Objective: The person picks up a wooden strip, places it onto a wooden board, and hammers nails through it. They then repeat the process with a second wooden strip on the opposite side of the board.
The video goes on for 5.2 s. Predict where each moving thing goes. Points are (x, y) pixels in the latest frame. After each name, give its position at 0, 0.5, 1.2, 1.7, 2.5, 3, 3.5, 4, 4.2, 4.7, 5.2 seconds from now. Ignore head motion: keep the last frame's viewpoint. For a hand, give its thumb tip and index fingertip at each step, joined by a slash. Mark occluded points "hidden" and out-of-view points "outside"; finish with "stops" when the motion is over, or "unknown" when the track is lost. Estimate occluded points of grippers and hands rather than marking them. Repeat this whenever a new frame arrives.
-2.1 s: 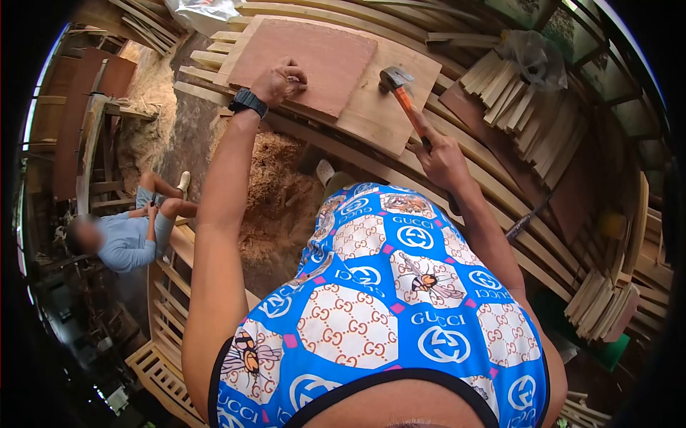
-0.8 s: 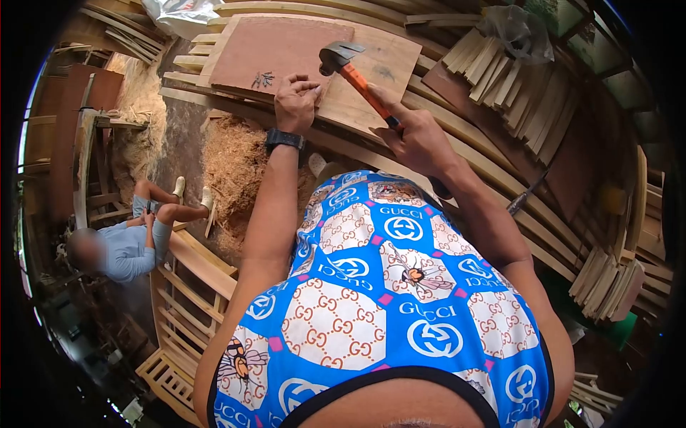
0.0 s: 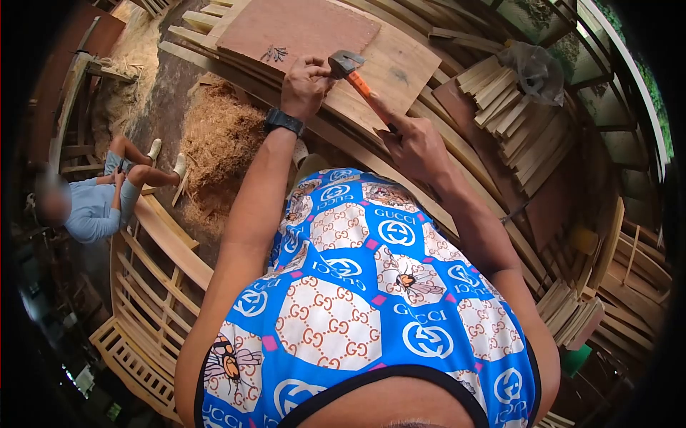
claw hammer with orange and black handle: (366, 92) (360, 85) (368, 102) (387, 97) (407, 138) (407, 131) (411, 120) (410, 94) (410, 91) (391, 79) (400, 65)
small metal nail: hidden hidden hidden hidden hidden hidden (337, 51) (352, 56) (350, 56) hidden hidden
left hand: (329, 76)/(331, 72) (316, 74)/(315, 60) (298, 39)/(273, 20) (303, 33)/(275, 17) (293, 54)/(289, 50) (305, 45)/(300, 45) (336, 48)/(340, 48) (349, 55)/(348, 54) (348, 56)/(348, 54) (345, 59)/(346, 57) (337, 56)/(334, 36)
right hand: (384, 134)/(373, 93) (383, 130)/(367, 89) (390, 140)/(373, 101) (397, 144)/(392, 101) (404, 174)/(415, 135) (404, 170)/(417, 131) (405, 157)/(419, 118) (401, 128)/(415, 89) (400, 121)/(415, 78) (401, 119)/(395, 80) (402, 114)/(401, 67)

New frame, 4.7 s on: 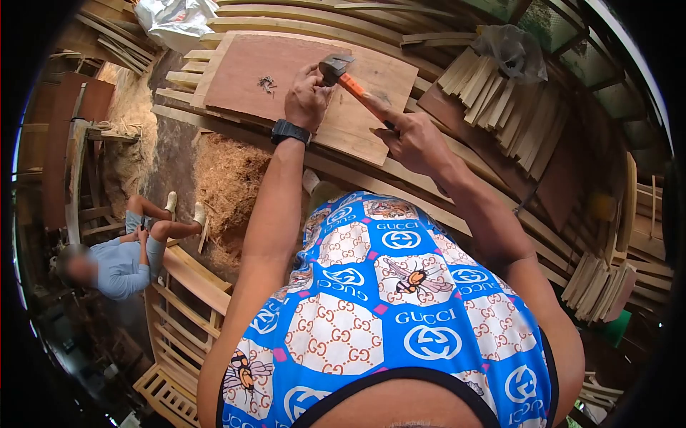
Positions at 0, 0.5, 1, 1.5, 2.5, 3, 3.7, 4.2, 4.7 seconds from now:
claw hammer with orange and black handle: (362, 96) (363, 82) (358, 98) (360, 97) (361, 101) (321, 83) (273, 98) (262, 100) (258, 100)
left hand: (322, 87)/(323, 84) (313, 86)/(306, 68) (312, 83)/(307, 64) (265, 97)/(261, 97) (218, 115)/(221, 113) (231, 104)/(229, 102) (239, 102)/(239, 102) stops
right hand: (381, 132)/(367, 97) (379, 128)/(364, 84) (379, 127)/(365, 89) (377, 136)/(367, 98) (375, 135)/(363, 98) (327, 124)/(323, 69) (292, 123)/(277, 85) (285, 125)/(265, 92) (284, 124)/(261, 94)

